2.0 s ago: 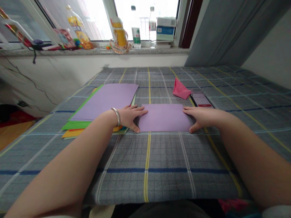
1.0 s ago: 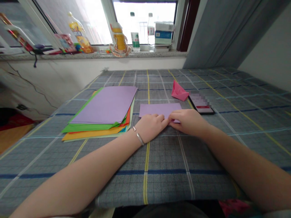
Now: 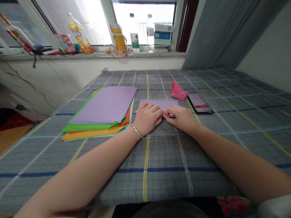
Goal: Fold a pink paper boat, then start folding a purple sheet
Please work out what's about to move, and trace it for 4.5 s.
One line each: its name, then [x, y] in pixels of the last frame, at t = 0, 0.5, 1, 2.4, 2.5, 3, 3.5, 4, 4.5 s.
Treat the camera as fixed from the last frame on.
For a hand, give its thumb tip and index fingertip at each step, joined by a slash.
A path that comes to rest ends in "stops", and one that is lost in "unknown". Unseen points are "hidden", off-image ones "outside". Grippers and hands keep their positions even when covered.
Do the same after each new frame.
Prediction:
folded purple paper sheet: [160, 107] [161, 105] [160, 103] [161, 106] [161, 107] [165, 110] stops
left hand: [162, 116]/[161, 115] [157, 111]/[157, 112] [153, 108]/[153, 109] [164, 118]/[160, 119] [164, 119]/[160, 119] [163, 118]/[159, 119] [157, 119]/[155, 120] [150, 115]/[148, 116] [142, 112]/[142, 114]
right hand: [167, 115]/[167, 117] [173, 112]/[172, 112] [179, 109]/[177, 109] [164, 119]/[166, 119] [165, 120]/[167, 120] [170, 121]/[176, 122] [174, 123]/[179, 122] stops

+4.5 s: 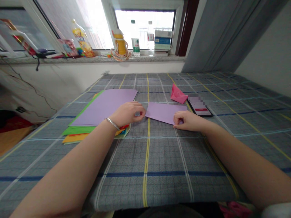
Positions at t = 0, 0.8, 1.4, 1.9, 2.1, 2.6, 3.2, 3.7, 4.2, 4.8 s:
folded purple paper sheet: [166, 113] [168, 116] [165, 113] [161, 111] [160, 111] [163, 112] [165, 116] [170, 114] [167, 118] [166, 114]
left hand: [143, 115]/[143, 117] [150, 119]/[146, 115] [148, 114]/[144, 109] [148, 108]/[142, 97] [146, 108]/[147, 100] [152, 108]/[154, 108] [160, 114]/[164, 111] [161, 118]/[167, 118] [162, 114]/[163, 117] [154, 106]/[154, 113]
right hand: [174, 127]/[179, 126] [189, 116]/[183, 116] [186, 119]/[178, 117] [176, 118]/[178, 118] [173, 119]/[177, 120] [170, 117]/[168, 116] [170, 112]/[171, 114] [177, 107]/[178, 109] [170, 112]/[170, 112] [176, 105]/[179, 101]

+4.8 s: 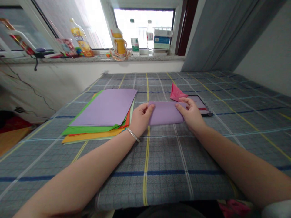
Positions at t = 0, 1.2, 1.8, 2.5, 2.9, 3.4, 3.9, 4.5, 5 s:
folded purple paper sheet: [165, 113] [166, 114] [165, 114] [164, 116] [165, 120] [164, 120] [165, 121] [164, 123] [165, 123]
left hand: [154, 106]/[153, 113] [154, 106]/[153, 102] [151, 105]/[151, 101] [150, 106]/[151, 106] [150, 113]/[151, 114] [149, 114]/[150, 115] [154, 117]/[163, 117] [162, 117]/[159, 119] [162, 116]/[160, 119]
right hand: [175, 104]/[178, 101] [177, 104]/[179, 103] [176, 105]/[176, 102] [173, 109]/[172, 107] [172, 112]/[171, 112] [172, 114]/[171, 114] [171, 114]/[166, 114] [165, 117]/[167, 118] [164, 115]/[168, 117]

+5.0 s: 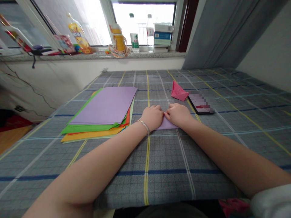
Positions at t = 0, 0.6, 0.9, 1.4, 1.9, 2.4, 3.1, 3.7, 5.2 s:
folded purple paper sheet: [165, 122] [167, 122] [168, 122] [167, 121] [166, 122] [165, 122] [165, 121] [168, 119] [166, 113]
left hand: [163, 114]/[161, 117] [167, 120]/[169, 110] [167, 123]/[169, 112] [168, 131]/[169, 113] [160, 133]/[164, 115] [151, 133]/[156, 114] [154, 130]/[151, 113] [166, 133]/[166, 127] [162, 115]/[163, 115]
right hand: [165, 113]/[169, 115] [163, 122]/[167, 113] [164, 128]/[168, 114] [166, 130]/[167, 112] [172, 130]/[169, 111] [179, 130]/[173, 111] [177, 130]/[173, 110] [167, 129]/[165, 112] [171, 116]/[172, 118]

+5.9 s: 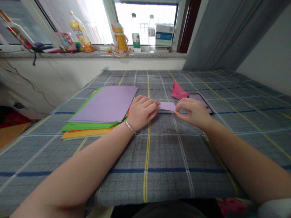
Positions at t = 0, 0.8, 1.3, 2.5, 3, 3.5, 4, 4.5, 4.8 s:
folded purple paper sheet: [166, 107] [166, 111] [163, 108] [167, 106] [163, 108] [162, 100] [172, 110] [170, 118] [170, 116]
left hand: [157, 109]/[157, 109] [163, 115]/[162, 115] [162, 113]/[158, 114] [156, 109]/[154, 111] [148, 98]/[155, 110] [150, 104]/[149, 106] [155, 115]/[161, 112] [163, 131]/[165, 119] [162, 126]/[163, 121]
right hand: [176, 112]/[177, 114] [168, 115]/[168, 116] [170, 114]/[163, 111] [184, 106]/[177, 104] [174, 113]/[168, 110] [173, 112]/[167, 101] [185, 105]/[177, 102] [183, 113]/[173, 104] [181, 114]/[173, 102]

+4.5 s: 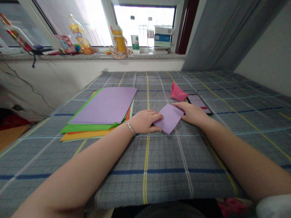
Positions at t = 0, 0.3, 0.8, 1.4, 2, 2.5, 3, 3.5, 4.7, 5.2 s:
folded purple paper sheet: [169, 119] [169, 117] [169, 117] [170, 117] [169, 116] [163, 111] stops
left hand: [162, 132]/[164, 120] [161, 127]/[162, 122] [163, 129]/[163, 125] [163, 126]/[163, 124] [154, 119]/[153, 117] [156, 117]/[154, 115] [158, 119]/[156, 117] [153, 124]/[153, 125] [153, 125]/[156, 119] [155, 121]/[150, 125]
right hand: [182, 114]/[172, 105] [180, 115]/[172, 103] [182, 114]/[174, 100] [183, 115]/[174, 100] [181, 111]/[181, 103] [170, 125]/[162, 124] [165, 128]/[163, 128] [168, 116]/[169, 118] [168, 114]/[171, 117] [168, 114]/[170, 116]

